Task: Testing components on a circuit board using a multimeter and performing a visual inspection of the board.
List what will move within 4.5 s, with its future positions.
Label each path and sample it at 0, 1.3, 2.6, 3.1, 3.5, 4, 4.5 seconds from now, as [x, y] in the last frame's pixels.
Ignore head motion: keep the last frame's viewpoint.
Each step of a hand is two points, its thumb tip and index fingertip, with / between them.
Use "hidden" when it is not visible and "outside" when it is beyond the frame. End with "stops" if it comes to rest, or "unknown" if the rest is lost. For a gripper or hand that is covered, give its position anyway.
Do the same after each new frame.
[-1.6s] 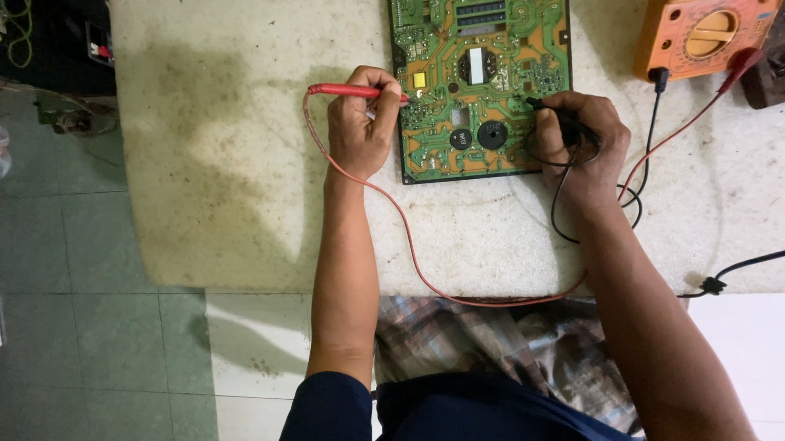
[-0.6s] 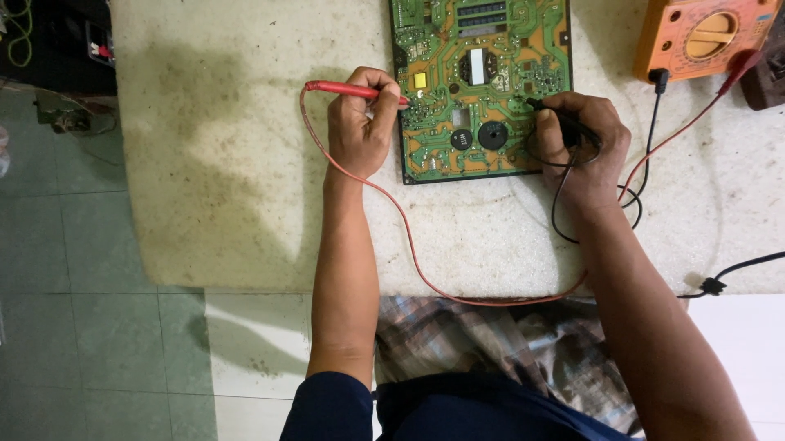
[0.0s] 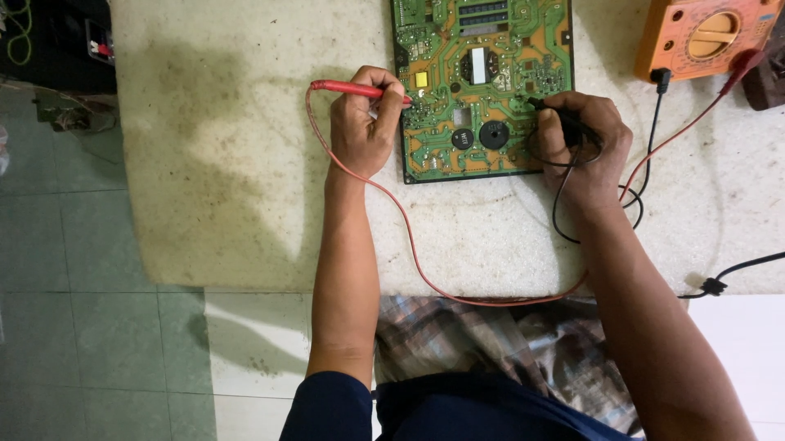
black multimeter probe: [565, 119] [566, 119] [570, 119] [571, 119] [570, 118] [572, 118] [607, 118]
left hand: [393, 86]/[399, 94] [396, 86]/[400, 93] [398, 85]/[402, 92] [399, 85]/[401, 95] [400, 84]/[404, 94] [402, 84]/[404, 92] [389, 79]/[390, 81]
right hand: [548, 113]/[548, 104] [547, 112]/[548, 104] [550, 113]/[549, 103] [548, 113]/[554, 100] [548, 112]/[554, 99] [549, 110]/[554, 97] [590, 101]/[596, 82]

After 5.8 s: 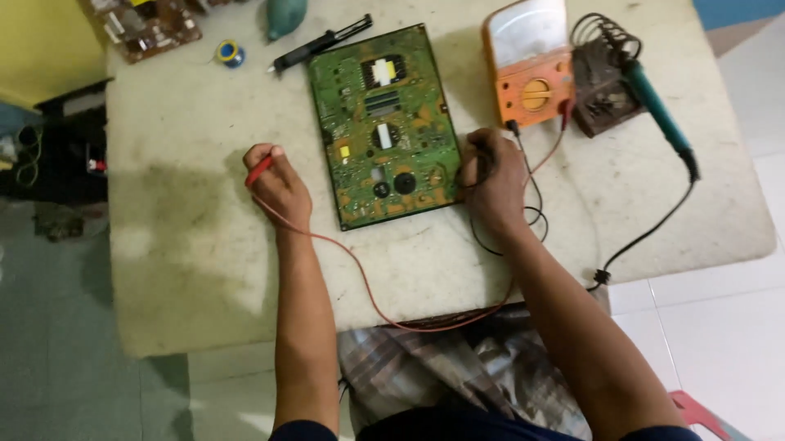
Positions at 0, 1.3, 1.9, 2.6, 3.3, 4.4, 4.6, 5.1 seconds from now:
red multimeter probe: [261, 168] [260, 167] [261, 166] [260, 167] [261, 166] [254, 175] [333, 175] [411, 248]
black multimeter probe: [483, 159] [477, 155] [476, 155] [477, 156] [478, 155] [478, 178] [475, 178] [489, 170]
left hand: [275, 153]/[273, 151] [273, 151]/[272, 148] [274, 150]/[273, 150] [275, 151]/[273, 148] [276, 150]/[272, 148] [275, 159]/[274, 157] [336, 170]/[341, 165] [410, 227]/[403, 210]
right hand: [468, 149]/[470, 138] [465, 148]/[464, 145] [465, 150]/[464, 145] [466, 150]/[464, 145] [467, 150]/[466, 145] [454, 155]/[448, 159] [450, 155]/[442, 162] [491, 139]/[458, 143]

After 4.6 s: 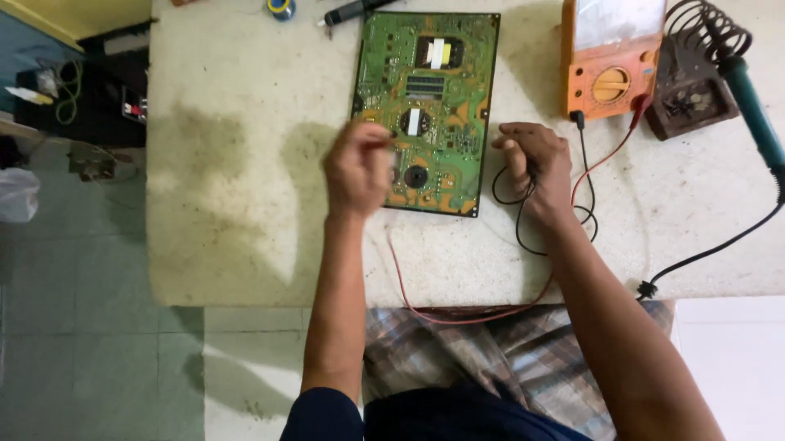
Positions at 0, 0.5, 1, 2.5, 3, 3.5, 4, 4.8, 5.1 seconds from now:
large green and orange circuit board: [421, 110] [421, 110] [421, 110] [420, 58] [409, 9] [400, 0] stops
red multimeter probe: [375, 146] [447, 232] [466, 235] [515, 236] stops
black multimeter probe: [531, 168] [552, 161] [537, 174] hidden hidden hidden [555, 139] stops
left hand: [384, 141]/[389, 136] [454, 211]/[448, 192] [473, 200]/[465, 194] [369, 96]/[352, 90] [368, 55]/[352, 36] [363, 59]/[342, 41] [366, 49]/[346, 34] stops
right hand: [507, 140]/[495, 146] [562, 127]/[519, 127] [509, 136]/[500, 128] [503, 95]/[508, 78] [471, 57]/[481, 36] [454, 69]/[465, 53] [450, 58]/[466, 65] [443, 55]/[460, 65] [446, 52]/[462, 62]

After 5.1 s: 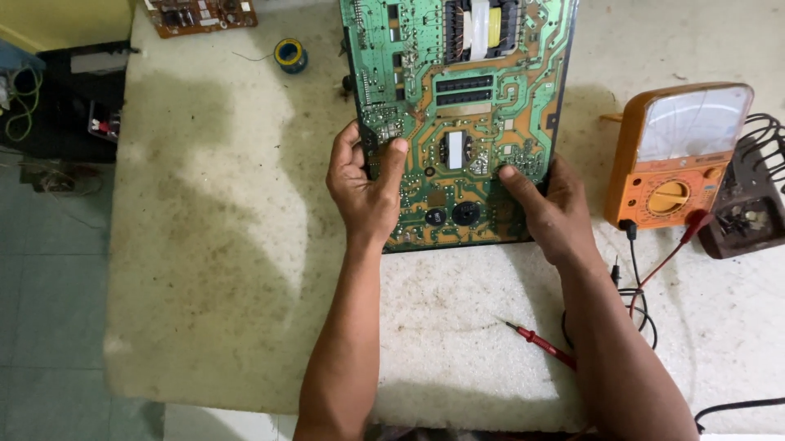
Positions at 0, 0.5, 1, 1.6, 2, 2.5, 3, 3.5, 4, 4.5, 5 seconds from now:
left hand: [401, 142]/[375, 119] [404, 150]/[373, 123] [396, 163]/[386, 118] [396, 163]/[386, 120] [394, 169]/[387, 126] [393, 169]/[388, 124] stops
right hand: [496, 161]/[509, 168] [497, 167]/[510, 168] [512, 167]/[523, 165] [510, 165]/[521, 163] [509, 160]/[521, 154] [509, 160]/[520, 153] [512, 158]/[520, 153] [516, 166]/[521, 167] [519, 173]/[517, 159] [519, 177]/[516, 155] [521, 180]/[521, 146]

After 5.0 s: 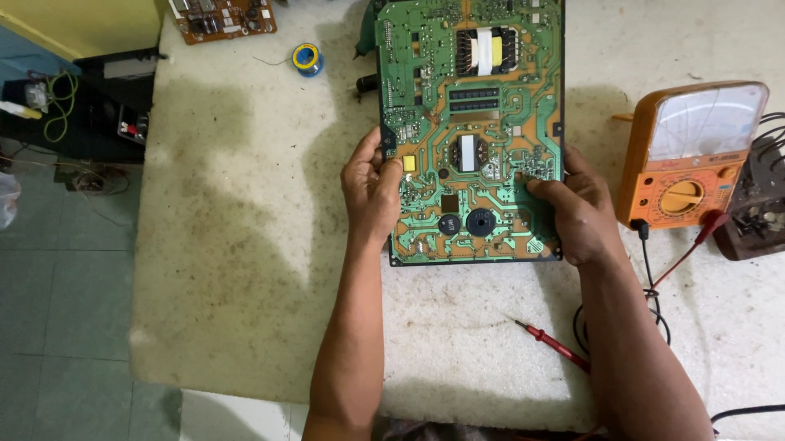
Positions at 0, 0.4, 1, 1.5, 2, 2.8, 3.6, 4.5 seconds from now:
large green and orange circuit board: [472, 127] [478, 125] [518, 148] [407, 134] [449, 148] [483, 117] stops
left hand: [399, 168]/[394, 128] [410, 166]/[396, 122] [460, 184]/[442, 115] [435, 185]/[455, 121] [406, 165]/[421, 124] [410, 147]/[413, 142] [404, 144]/[407, 130] [403, 139]/[332, 101]
right hand: [530, 179]/[530, 146] [543, 181]/[542, 139] [573, 273]/[574, 169] [434, 297]/[419, 240] [478, 220]/[484, 167] [531, 157]/[566, 113] [533, 155]/[559, 112] [535, 154]/[585, 97]

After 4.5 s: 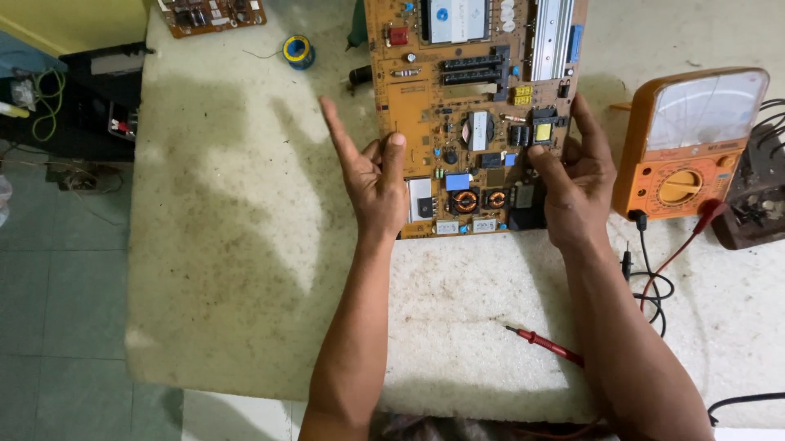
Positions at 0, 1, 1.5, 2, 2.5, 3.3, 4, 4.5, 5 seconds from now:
large green and orange circuit board: [475, 105] [444, 136] [441, 134] [441, 134] [446, 135] [395, 114] [414, 86] [434, 82] [431, 79]
left hand: [396, 130]/[322, 92] [436, 156]/[369, 118] [444, 164]/[328, 106] [450, 166]/[339, 106] [402, 157]/[385, 167] [431, 176]/[418, 210] [425, 179]/[429, 180] [426, 189]/[385, 210] [422, 186]/[386, 209]
right hand: [531, 144]/[582, 84] [518, 162]/[545, 98] [515, 160]/[542, 97] [514, 161]/[545, 97] [529, 159]/[547, 103] [534, 157]/[529, 113] [546, 152]/[556, 95] [560, 148]/[573, 85] [560, 149]/[574, 86]

